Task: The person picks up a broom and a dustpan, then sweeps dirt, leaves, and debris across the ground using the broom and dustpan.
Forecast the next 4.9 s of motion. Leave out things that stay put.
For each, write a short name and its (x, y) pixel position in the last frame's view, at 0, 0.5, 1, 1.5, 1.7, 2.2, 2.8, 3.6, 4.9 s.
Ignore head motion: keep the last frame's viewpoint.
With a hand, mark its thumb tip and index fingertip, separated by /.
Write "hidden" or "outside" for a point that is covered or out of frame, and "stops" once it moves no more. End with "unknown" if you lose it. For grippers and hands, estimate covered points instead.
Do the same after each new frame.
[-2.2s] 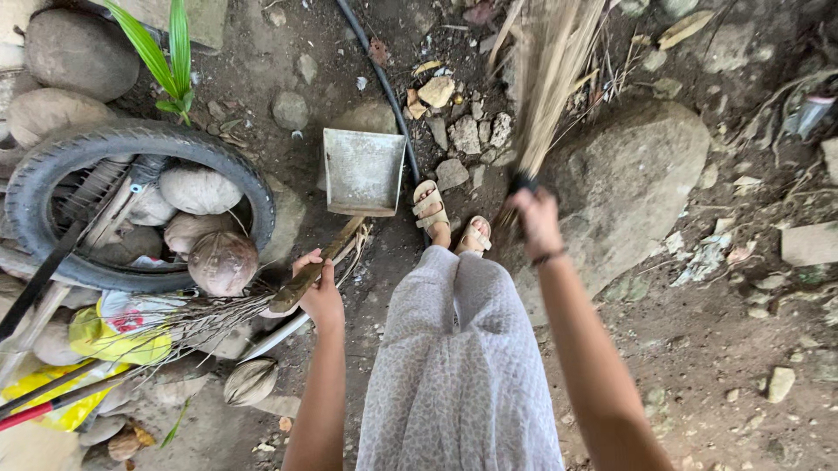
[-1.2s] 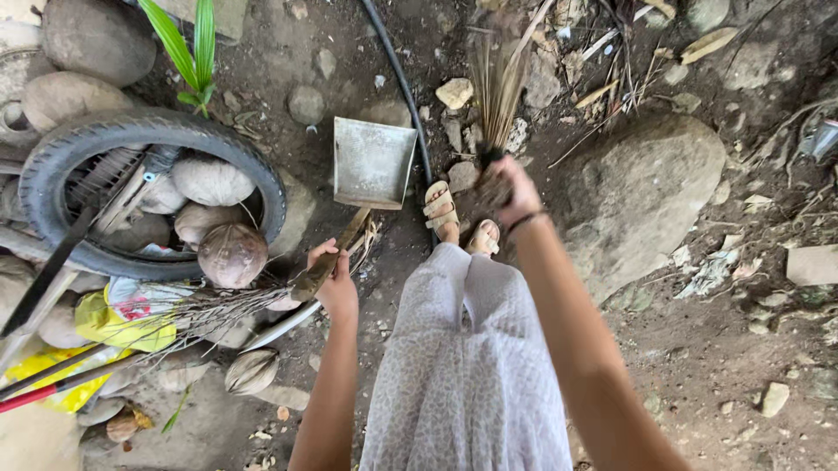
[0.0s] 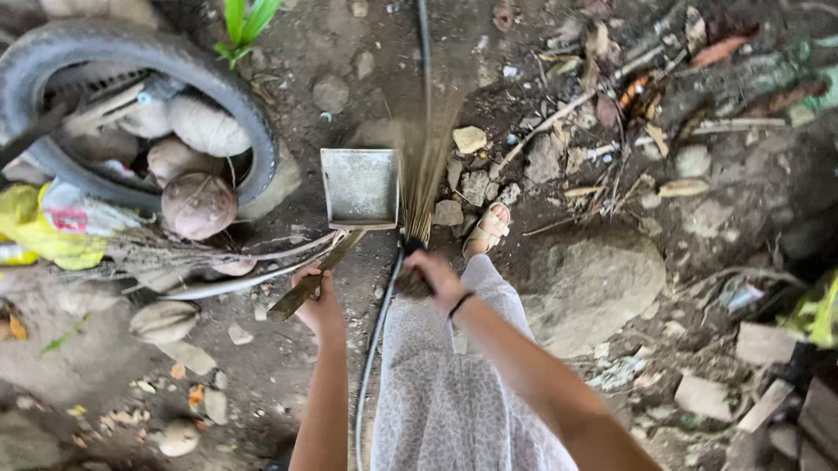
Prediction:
stick broom with black binding: (420, 203) (418, 116) (391, 49) (386, 49) (356, 57) (414, 20) (497, 92) (637, 191) (623, 141)
metal dustpan with wooden handle: (360, 196) (362, 179) (367, 135) (360, 86) (380, 86) (367, 84) (417, 70) (486, 74) (502, 99)
left hand: (328, 273)/(318, 272) (338, 259)/(328, 260) (353, 217)/(341, 211) (338, 183)/(328, 176) (337, 175)/(324, 165) (336, 170)/(325, 164) (362, 144)/(355, 135) (402, 131)/(396, 120) (418, 149)/(413, 141)
right hand: (406, 260)/(408, 262) (427, 170)/(428, 174) (396, 84)/(397, 95) (370, 68)/(371, 88) (320, 101)/(325, 105) (423, 57)/(415, 75) (521, 146)/(505, 154) (638, 227)/(624, 228) (619, 172)/(596, 172)

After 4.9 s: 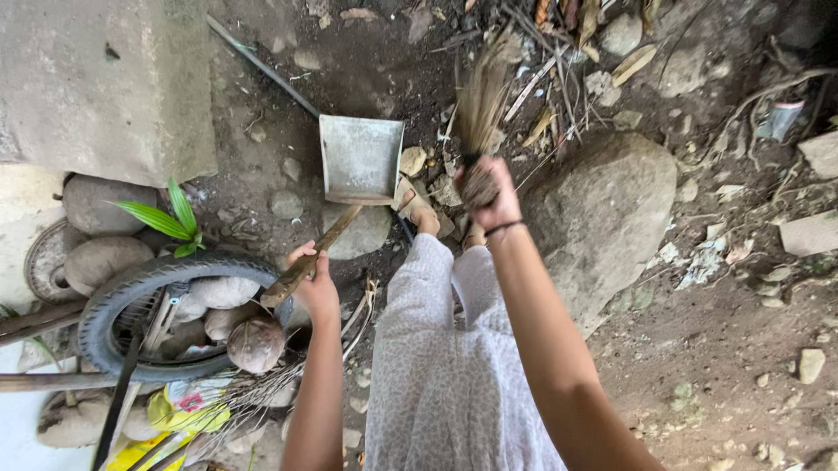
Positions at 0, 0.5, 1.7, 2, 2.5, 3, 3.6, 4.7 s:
stick broom with black binding: (478, 128) (461, 172) (298, 86) (278, 81) (259, 19) outside outside outside
metal dustpan with wooden handle: (360, 167) (345, 165) (272, 158) (252, 152) (237, 99) (202, 43) (210, 32) (262, 36)
pile of dry leaves and twigs: (550, 52) (550, 52) (550, 52) (550, 52) (550, 52) (550, 52) (550, 52) outside
left hand: (323, 253)/(313, 253) (311, 247)/(300, 247) (273, 248)/(260, 250) (268, 240)/(253, 241) (244, 196)/(227, 194) (213, 147)/(199, 144) (187, 128)/(170, 121) (209, 131)/(195, 126)
right hand: (486, 162)/(482, 160) (460, 205)/(456, 204) (305, 108)/(307, 119) (276, 124)/(283, 133) (261, 53)/(277, 65) outside/(189, 8) (267, 40)/(273, 46) (495, 46)/(488, 59)

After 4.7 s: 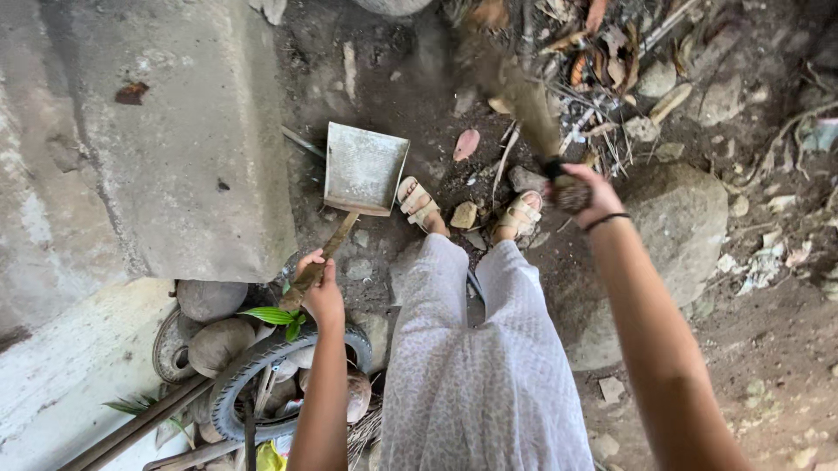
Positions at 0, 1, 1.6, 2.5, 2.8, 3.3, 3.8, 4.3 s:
stick broom with black binding: (534, 120) (528, 243) (618, 199) (602, 249) (577, 227) (604, 241) (622, 243) (599, 245)
metal dustpan with wooden handle: (363, 178) (407, 183) (490, 154) (541, 142) (545, 146) (546, 146) (551, 152) (561, 153)
pile of dry leaves and twigs: (589, 65) (616, 116) (650, 108) (663, 131) (631, 128) (629, 129) (637, 123) (653, 120)
left hand: (332, 262)/(322, 262) (360, 253)/(352, 250) (422, 225)/(416, 221) (498, 186)/(511, 180) (496, 182)/(508, 177) (500, 184)/(508, 170) (498, 197)/(500, 187) (515, 194)/(518, 188)
right hand: (564, 164)/(554, 165) (546, 287)/(533, 286) (610, 253)/(600, 253) (584, 303)/(569, 304) (556, 256)/(544, 254) (581, 267)/(568, 264) (594, 307)/(590, 301) (597, 316)/(585, 307)

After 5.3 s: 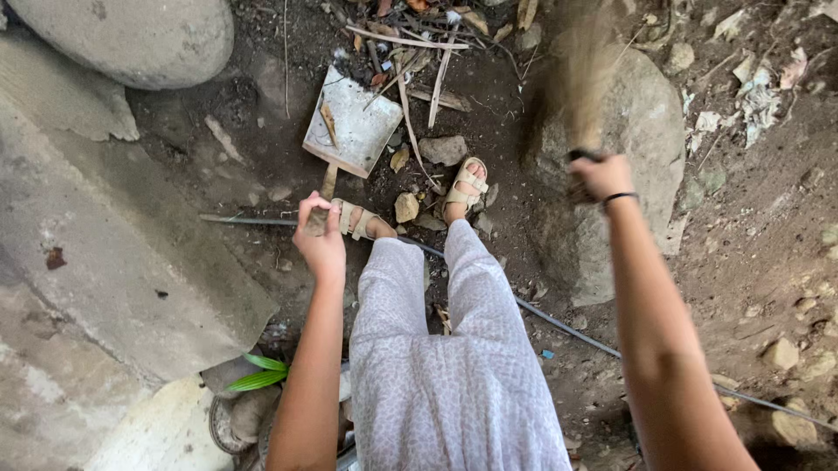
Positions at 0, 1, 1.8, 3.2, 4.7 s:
stick broom with black binding: (585, 102) (550, 81) (590, 35) outside (424, 160)
metal dustpan with wooden handle: (350, 130) (349, 113) (353, 103) (314, 142) (308, 150)
pile of dry leaves and twigs: (412, 46) (399, 6) outside (307, 96) (289, 130)
left hand: (336, 207)/(328, 206) (351, 177)/(337, 178) (355, 164)/(343, 165) (333, 207)/(329, 210) (334, 208)/(328, 204)
right hand: (571, 165)/(572, 160) (601, 152)/(596, 148) (669, 107)/(660, 98) outside (506, 219)/(487, 175)

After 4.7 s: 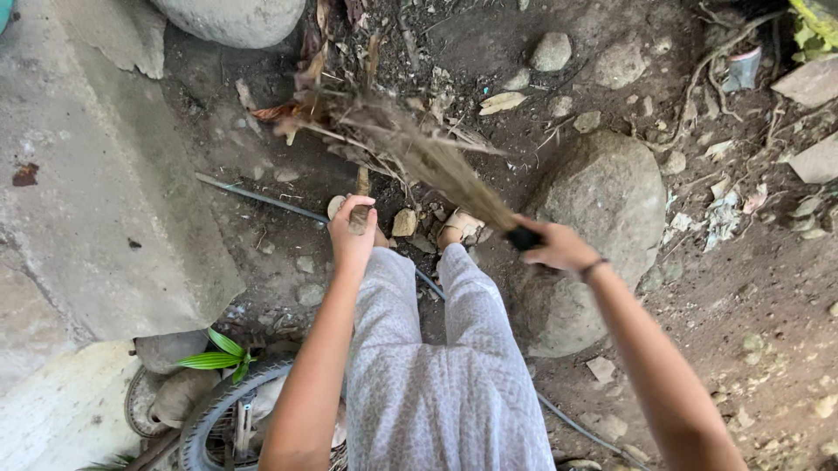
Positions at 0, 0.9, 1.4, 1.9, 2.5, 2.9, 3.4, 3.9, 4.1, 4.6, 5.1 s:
stick broom with black binding: (461, 186) (535, 153) (454, 182) (440, 152) (428, 248) (469, 272) (583, 301) (634, 359) (635, 335) (659, 398) (675, 424)
metal dustpan with wooden handle: (367, 147) (365, 148) (365, 156) (378, 155) (427, 215) (497, 233) (666, 292) (753, 392) (753, 367) (785, 447) outside
pile of dry leaves and twigs: (367, 124) (377, 126) (372, 137) (380, 127) (423, 187) (495, 199) (674, 249) (734, 332) (728, 302) (755, 379) (763, 404)
left hand: (373, 208)/(370, 202) (375, 209)/(374, 201) (372, 213)/(372, 206) (371, 206)/(367, 198) (364, 254)/(360, 253) (396, 281)/(391, 280) (540, 320)/(538, 320) (653, 396)/(663, 398) (652, 386)/(659, 389) (727, 434)/(742, 439) (766, 457)/(781, 462)
right hand: (523, 260)/(514, 216) (570, 249)/(565, 219) (500, 260)/(495, 231) (447, 242)/(460, 214) (431, 345)/(448, 302) (450, 369)/(477, 325) (511, 401)/(553, 370) (548, 440)/(586, 417) (567, 429)/(600, 398) (582, 462)/(599, 442) outside/(624, 462)

